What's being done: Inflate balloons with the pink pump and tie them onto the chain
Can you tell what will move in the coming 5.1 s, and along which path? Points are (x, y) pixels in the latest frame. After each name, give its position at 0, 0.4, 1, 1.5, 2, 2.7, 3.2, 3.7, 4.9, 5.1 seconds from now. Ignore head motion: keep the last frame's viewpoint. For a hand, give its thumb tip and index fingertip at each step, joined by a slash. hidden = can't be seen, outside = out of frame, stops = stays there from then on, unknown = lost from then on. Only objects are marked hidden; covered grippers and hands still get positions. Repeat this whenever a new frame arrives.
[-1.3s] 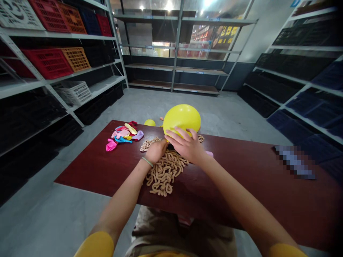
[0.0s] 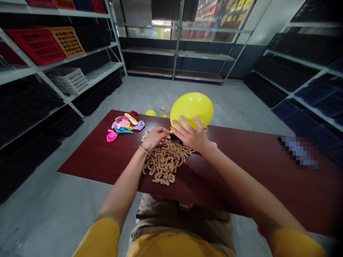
yellow balloon: (192, 111) (188, 117) (180, 118) (179, 117) (180, 118) (179, 112) (163, 98) (164, 99) (169, 114) (169, 114)
beige wavy chain piece: hidden hidden hidden (179, 132) (163, 101) (164, 121) (162, 120) (161, 122) (166, 122) (168, 122)
left hand: (171, 132)/(168, 135) (170, 132)/(168, 134) (169, 130)/(167, 132) (168, 130)/(168, 133) (168, 129)/(168, 132) (161, 124)/(162, 125) (155, 121)/(155, 123) (158, 123)/(158, 124) (159, 128)/(164, 124) (165, 128)/(167, 128)
right hand: (180, 135)/(169, 132) (176, 157)/(174, 156) (179, 146)/(178, 147) (189, 120)/(186, 121) (169, 81)/(169, 85) (170, 117)/(169, 118) (171, 122)/(171, 124) unknown

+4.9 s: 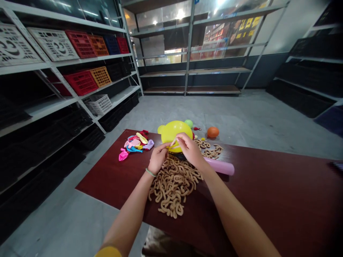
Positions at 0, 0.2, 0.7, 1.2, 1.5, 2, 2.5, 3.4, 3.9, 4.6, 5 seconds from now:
yellow balloon: (176, 135) (176, 134) (176, 136) (179, 133) (177, 135) (174, 134) (174, 134) (169, 133) (168, 133) (169, 133) (174, 134)
beige wavy chain piece: (173, 143) (175, 143) (176, 144) (171, 145) (171, 144) (170, 143) (169, 144) (165, 147) (165, 148) (168, 148) (168, 147)
left hand: (167, 149)/(172, 144) (172, 149)/(175, 149) (175, 149)/(175, 153) (177, 153)/(176, 154) (172, 147)/(172, 155) (170, 145)/(173, 150) (171, 145)/(169, 146) (168, 147)/(167, 148) stops
right hand: (178, 139)/(175, 139) (180, 138)/(177, 138) (181, 138)/(179, 138) (172, 145)/(172, 143) (179, 142)/(172, 138) (178, 139)/(176, 141) (180, 139)/(177, 139) (173, 149)/(171, 151) (172, 148)/(171, 148) (179, 143)/(177, 146) (174, 148)/(171, 149)

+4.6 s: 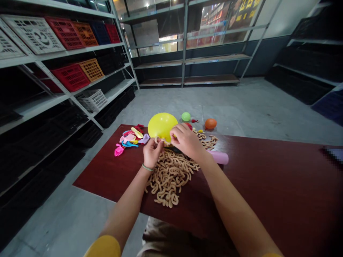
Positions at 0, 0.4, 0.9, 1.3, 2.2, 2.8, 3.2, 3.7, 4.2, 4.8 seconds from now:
yellow balloon: (163, 126) (167, 127) (166, 127) (167, 128) (166, 128) (181, 128) (188, 97) (174, 127) stops
beige wavy chain piece: (162, 141) (162, 141) (164, 141) (165, 140) (164, 140) (173, 138) (200, 110) hidden hidden hidden
left hand: (164, 141)/(162, 143) (164, 142)/(163, 143) (164, 142)/(164, 144) (163, 140)/(163, 142) (161, 138)/(161, 141) (169, 138)/(169, 139) (203, 129)/(198, 116) (179, 138)/(181, 135) (135, 151)/(136, 147) (135, 147)/(137, 146)
right hand: (173, 136)/(170, 139) (167, 141)/(164, 142) (169, 140)/(169, 142) (173, 137)/(171, 140) (173, 138)/(172, 140) (192, 139)/(189, 134) (221, 148)/(218, 142) (203, 157)/(199, 150) (169, 161)/(166, 159) (156, 155)/(154, 154)

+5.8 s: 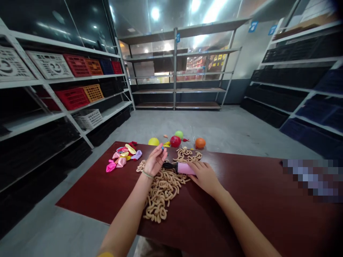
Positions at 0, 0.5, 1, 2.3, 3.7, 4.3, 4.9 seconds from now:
pink hand pump: (188, 168) (192, 164) (184, 168) (185, 168) (180, 169) (178, 168) (186, 166)
blue balloon: (163, 148) (155, 150) (156, 149) (157, 151) (153, 152) (150, 152) (147, 126)
left hand: (161, 150)/(161, 144) (153, 150)/(153, 146) (153, 149)/(154, 146) (161, 151)/(156, 145) (159, 150)/(164, 152) (156, 148)/(160, 149) (160, 129)/(163, 137)
right hand: (190, 173)/(188, 163) (195, 171)/(194, 158) (189, 175)/(185, 162) (189, 175)/(185, 161) (184, 177)/(182, 162) (181, 176)/(182, 162) (185, 175)/(187, 162)

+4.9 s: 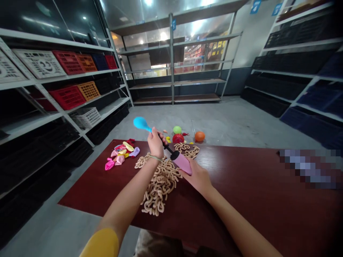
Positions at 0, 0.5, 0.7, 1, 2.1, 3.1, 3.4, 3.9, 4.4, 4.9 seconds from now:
blue balloon: (141, 124) (157, 126) (156, 138) (154, 135) (167, 122) (158, 123) (131, 111) (145, 121) (151, 122) (137, 115)
left hand: (154, 126)/(158, 134) (174, 131)/(175, 139) (168, 131)/(171, 139) (165, 130)/(169, 137) (166, 129)/(172, 135) (169, 132)/(173, 138) (148, 119)/(153, 126) (158, 126)/(161, 134) (168, 133)/(171, 140) (156, 125)/(157, 133)

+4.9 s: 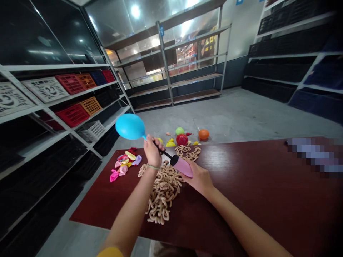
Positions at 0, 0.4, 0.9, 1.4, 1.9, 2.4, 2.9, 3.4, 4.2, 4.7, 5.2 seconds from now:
blue balloon: (130, 126) (123, 127) (139, 131) (140, 128) (109, 124) (116, 132) (143, 132) (139, 128) (146, 125) (125, 137) (127, 144)
left hand: (149, 133)/(152, 140) (143, 134)/(146, 141) (159, 139)/(164, 147) (156, 135)/(162, 142) (137, 128)/(141, 134) (139, 136)/(143, 141) (161, 136)/(166, 143) (159, 136)/(164, 143) (159, 140)/(163, 146) (149, 142)/(153, 146) (144, 149)/(150, 151)

